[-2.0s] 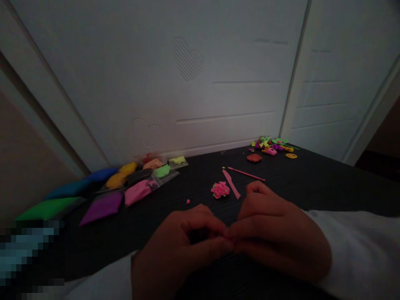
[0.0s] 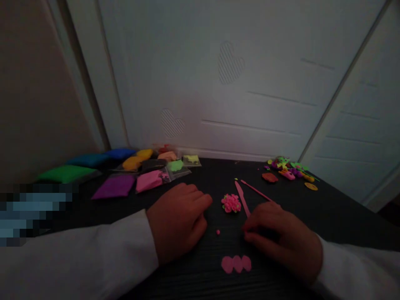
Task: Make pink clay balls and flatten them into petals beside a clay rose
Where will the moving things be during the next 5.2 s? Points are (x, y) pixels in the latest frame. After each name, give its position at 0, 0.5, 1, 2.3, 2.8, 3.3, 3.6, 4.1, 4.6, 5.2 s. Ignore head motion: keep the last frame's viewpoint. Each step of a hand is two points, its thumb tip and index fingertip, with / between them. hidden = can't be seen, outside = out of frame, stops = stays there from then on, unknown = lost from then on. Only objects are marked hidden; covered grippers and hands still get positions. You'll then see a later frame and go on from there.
small pink clay piece: (245, 232) (245, 232) (243, 232) (245, 230) (245, 230) (245, 230) (245, 230) (255, 233) stops
small pink clay scrap: hidden hidden hidden (238, 218) (238, 215) (228, 223) (216, 209) hidden hidden hidden
left hand: (203, 213)/(208, 212) (205, 213)/(210, 215) (208, 214)/(211, 216) (217, 219)/(222, 224) (214, 216)/(220, 220) (226, 230)/(232, 223) (214, 215)/(217, 214) (209, 207)/(214, 208) (209, 212)/(217, 208) (211, 213)/(217, 209)
right hand: (251, 236)/(246, 233) (257, 241)/(243, 233) (259, 242)/(240, 230) (249, 220)/(239, 215) (244, 219)/(240, 217) (236, 230)/(232, 227) (252, 227)/(244, 220) (259, 235)/(252, 231) (273, 243)/(254, 231) (276, 237)/(257, 227)

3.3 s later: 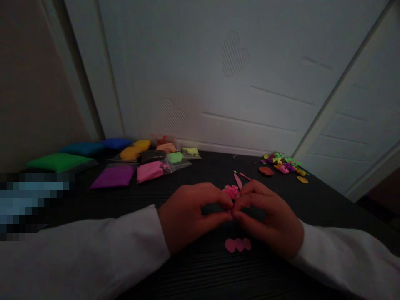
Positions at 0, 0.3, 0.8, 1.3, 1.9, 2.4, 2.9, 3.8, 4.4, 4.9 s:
small pink clay piece: (245, 217) (245, 217) (253, 221) (255, 218) (256, 220) stops
small pink clay scrap: (231, 212) (217, 199) hidden hidden hidden hidden hidden hidden hidden hidden
left hand: (229, 218)/(233, 212) (215, 204)/(218, 204) (210, 198)/(214, 199) (210, 203)/(217, 199) stops
right hand: (237, 217)/(234, 215) (252, 215)/(244, 209) (257, 223)/(250, 219) (270, 229)/(252, 219) (272, 224)/(255, 215) (276, 230)/(259, 222) (276, 229)/(259, 223) (275, 233)/(257, 227) (277, 231)/(257, 221) (274, 231)/(255, 222)

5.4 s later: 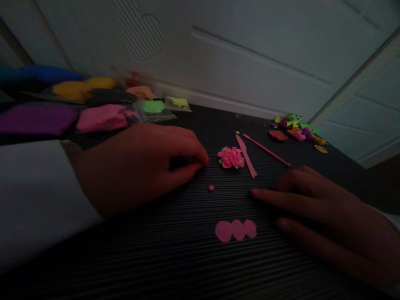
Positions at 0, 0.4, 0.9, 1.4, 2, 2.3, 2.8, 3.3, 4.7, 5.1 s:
small pink clay piece: (252, 193) (253, 193) (254, 192) (255, 193) (253, 193) (255, 191) (252, 184) (250, 184) (249, 185) (256, 178)
right hand: (284, 218)/(256, 193) (282, 218)/(258, 188) (283, 217)/(256, 195) (283, 219)/(258, 193) (279, 224)/(256, 191) (280, 224)/(258, 192) (278, 222)/(258, 185) (278, 222)/(253, 184) (280, 221)/(253, 185) (282, 214)/(262, 178)

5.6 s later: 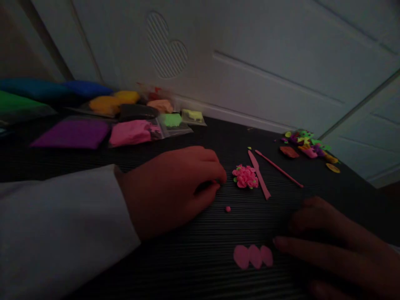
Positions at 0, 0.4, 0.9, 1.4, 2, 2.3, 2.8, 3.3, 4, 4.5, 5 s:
small pink clay piece: (275, 242) hidden hidden hidden hidden hidden hidden hidden hidden hidden (259, 211)
left hand: (218, 187)/(225, 186) (220, 190)/(226, 188) (221, 189)/(226, 187) (224, 190)/(235, 191) (225, 198)/(246, 202) (224, 202)/(243, 200) (220, 202)/(241, 195) (228, 202)/(247, 196) (231, 220)/(247, 214) (235, 234)/(249, 220) (233, 218)/(252, 213)
right hand: (310, 283)/(278, 244) (309, 293)/(277, 254) (307, 287)/(277, 253) (303, 238)/(294, 238) (291, 230)/(282, 231) (283, 237)/(277, 236) (277, 228)/(268, 226) (270, 216)/(253, 205) (265, 214)/(253, 218) (267, 221)/(258, 226) (276, 223)/(264, 213)

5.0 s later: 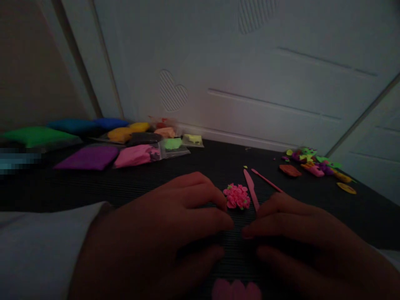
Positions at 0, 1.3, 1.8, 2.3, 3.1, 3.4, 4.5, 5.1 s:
small pink clay piece: (248, 237) (245, 223) hidden hidden (255, 262) (254, 259) (257, 263) (259, 258)
left hand: (217, 243)/(236, 237) (241, 235)/(241, 227) (240, 293)/(250, 295) (245, 271)/outside (248, 273)/(256, 258) (243, 264)/(254, 267) (248, 270)/(259, 275) (246, 254)/(253, 259)

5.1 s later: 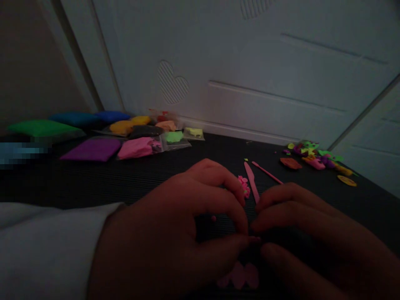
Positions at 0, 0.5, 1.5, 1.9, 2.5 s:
small pink clay piece: (254, 240) (251, 238) (252, 234) (254, 236) (254, 232)
left hand: (242, 237)/(249, 242) (244, 250)/(249, 236) (242, 244)/(245, 236) (243, 241)/(248, 240) (245, 236)/(249, 236)
right hand: (263, 251)/(256, 232) (265, 245)/(262, 247) (263, 246)/(261, 244) (267, 248)/(263, 250) (264, 244)/(266, 249)

